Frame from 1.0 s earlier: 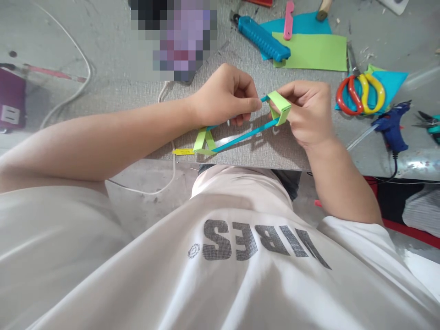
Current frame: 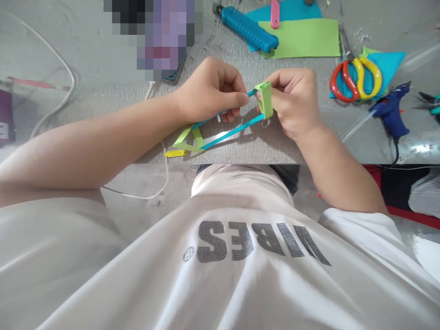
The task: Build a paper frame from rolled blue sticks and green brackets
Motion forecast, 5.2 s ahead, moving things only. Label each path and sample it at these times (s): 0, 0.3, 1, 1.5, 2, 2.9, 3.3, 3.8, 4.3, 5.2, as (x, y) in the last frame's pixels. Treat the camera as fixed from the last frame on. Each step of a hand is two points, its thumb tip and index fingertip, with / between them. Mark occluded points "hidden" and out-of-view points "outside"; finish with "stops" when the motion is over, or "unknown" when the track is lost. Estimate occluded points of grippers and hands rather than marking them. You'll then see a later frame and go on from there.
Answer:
paper frame of blue sticks and green brackets: (229, 126) (224, 125) (224, 128) (223, 128) (222, 129) (232, 138) (226, 143) (227, 137) (225, 136) (223, 129)
left hand: (240, 103)/(241, 106) (261, 107)/(239, 109) (267, 115)/(237, 112) (265, 115)/(235, 111) (262, 116)/(235, 110) (256, 117)/(238, 111) (250, 117)/(240, 112) (251, 57)/(221, 69) (253, 72)/(232, 79) (268, 115)/(247, 108)
right hand: (238, 91)/(259, 100) (243, 99)/(260, 101) (265, 73)/(271, 95) (255, 88)/(268, 98) (239, 100)/(260, 100) (241, 105)/(253, 105) (235, 114)/(252, 110) (239, 108)/(254, 104) (238, 108)/(251, 104) (240, 97)/(254, 97)

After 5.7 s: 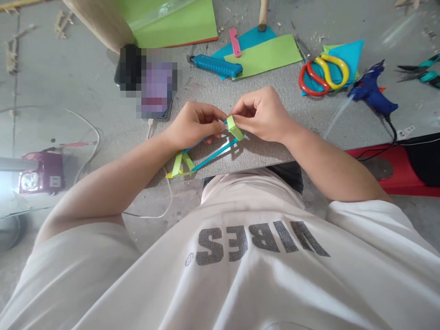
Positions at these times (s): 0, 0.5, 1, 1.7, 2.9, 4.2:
paper frame of blue sticks and green brackets: (210, 149) (206, 149) (203, 148) (207, 148) (205, 145) (218, 96)
left hand: (236, 132)/(228, 127) (234, 133)/(225, 127) (229, 127)/(221, 126) (232, 129)/(225, 124) (231, 128)/(223, 124) (194, 66)/(178, 76)
right hand: (217, 126)/(233, 122) (227, 100)/(246, 106) (223, 101)/(240, 111) (216, 126)/(234, 118) (215, 123)/(231, 119) (239, 88)/(258, 78)

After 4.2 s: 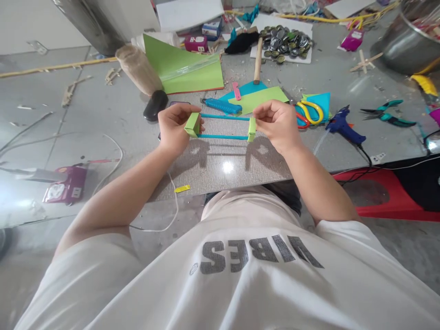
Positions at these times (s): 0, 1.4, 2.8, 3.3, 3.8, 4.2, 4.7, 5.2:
paper frame of blue sticks and green brackets: (223, 127) (214, 117) (218, 118) (221, 124) (225, 126) (220, 121) (228, 125) (228, 127)
left hand: (207, 108)/(194, 113) (199, 106)/(190, 110) (202, 111)/(192, 110) (207, 112)/(195, 114) (205, 115)/(198, 116) (205, 109)/(194, 112) (207, 110)/(200, 113) (210, 123)/(203, 122)
right hand: (240, 122)/(254, 115) (268, 89)/(269, 110) (246, 111)/(262, 115) (240, 113)/(255, 116) (243, 115)/(256, 118) (251, 100)/(262, 117) (242, 109)/(252, 121) (245, 115)/(247, 120)

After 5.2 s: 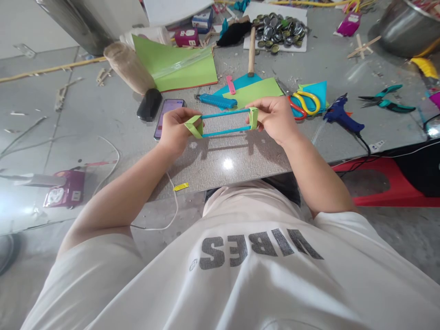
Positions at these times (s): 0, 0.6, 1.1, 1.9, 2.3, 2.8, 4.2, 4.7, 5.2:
paper frame of blue sticks and green brackets: (224, 123) (230, 140) (229, 141) (232, 140) (231, 132) (218, 129) (214, 108) (219, 112) (220, 122)
left hand: (205, 119)/(198, 119) (196, 140)/(207, 135) (199, 144)/(204, 136) (214, 154)/(213, 147) (209, 141)/(212, 135) (205, 122)/(194, 124) (195, 113)/(191, 111) (201, 118)/(198, 116) (202, 127)/(198, 108)
right hand: (240, 109)/(243, 114) (255, 116)/(250, 118) (233, 119)/(248, 120) (245, 100)/(252, 108) (324, 78)/(329, 75) unknown

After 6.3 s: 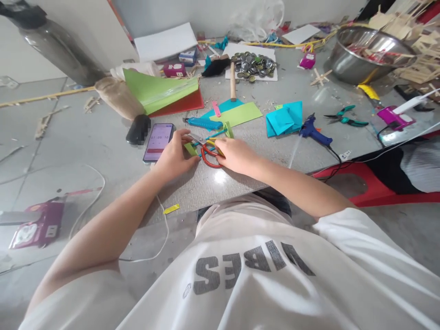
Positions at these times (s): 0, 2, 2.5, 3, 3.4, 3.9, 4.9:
paper frame of blue sticks and green brackets: (210, 139) (210, 139) (210, 139) (210, 139) (211, 143) (222, 110) (245, 103)
red and yellow scissors: (210, 152) (211, 150) (209, 151) (202, 136) (217, 128) (243, 87) (243, 110)
bunch of blue and green paper scraps: (285, 119) (267, 131) (268, 123) (272, 133) (265, 144) (264, 142) (263, 126)
left hand: (194, 157)/(189, 133) (207, 165)/(215, 167) (210, 166)/(209, 170) (220, 157)/(214, 153) (224, 140)/(220, 143) (250, 100)/(247, 101) (258, 137)/(250, 126)
right hand: (216, 155)/(213, 154) (256, 134)/(255, 109) (259, 126)/(264, 101) (258, 139)/(260, 117) (256, 151)/(256, 121) (256, 148)/(255, 120) (257, 125)/(262, 108)

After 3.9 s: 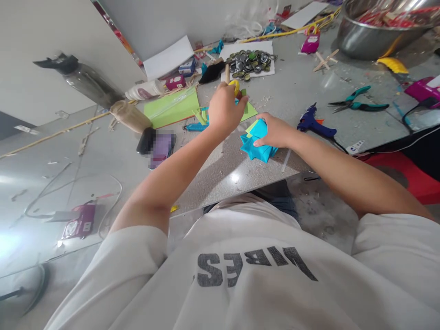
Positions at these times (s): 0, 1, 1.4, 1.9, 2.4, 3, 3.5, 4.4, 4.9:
paper frame of blue sticks and green brackets: (211, 115) (231, 105) stops
red and yellow scissors: (231, 89) (235, 111) (241, 119) (239, 108) (239, 113) (235, 110) (241, 114) (237, 118) (235, 121)
bunch of blue and green paper scraps: (258, 141) (257, 125) (262, 122) (266, 121) (269, 119) (266, 119) (259, 122) (250, 134) (250, 134)
folded blue paper piece: hidden hidden hidden hidden hidden hidden hidden (266, 98) (222, 156)
left hand: (241, 100)/(239, 102) (254, 136)/(246, 126) (254, 149)/(252, 130) (243, 134)/(249, 126) (245, 128)/(244, 128) (242, 118)/(246, 118) (249, 125)/(250, 122) (253, 109)/(259, 80) (226, 172)/(229, 129)
right hand: (253, 147)/(252, 119) (254, 124)/(259, 105) (256, 117)/(263, 112) (260, 118)/(265, 113) (263, 115)/(268, 111) (258, 117)/(264, 110) (253, 107)/(262, 112) (259, 93)/(272, 95) (213, 166)/(227, 151)

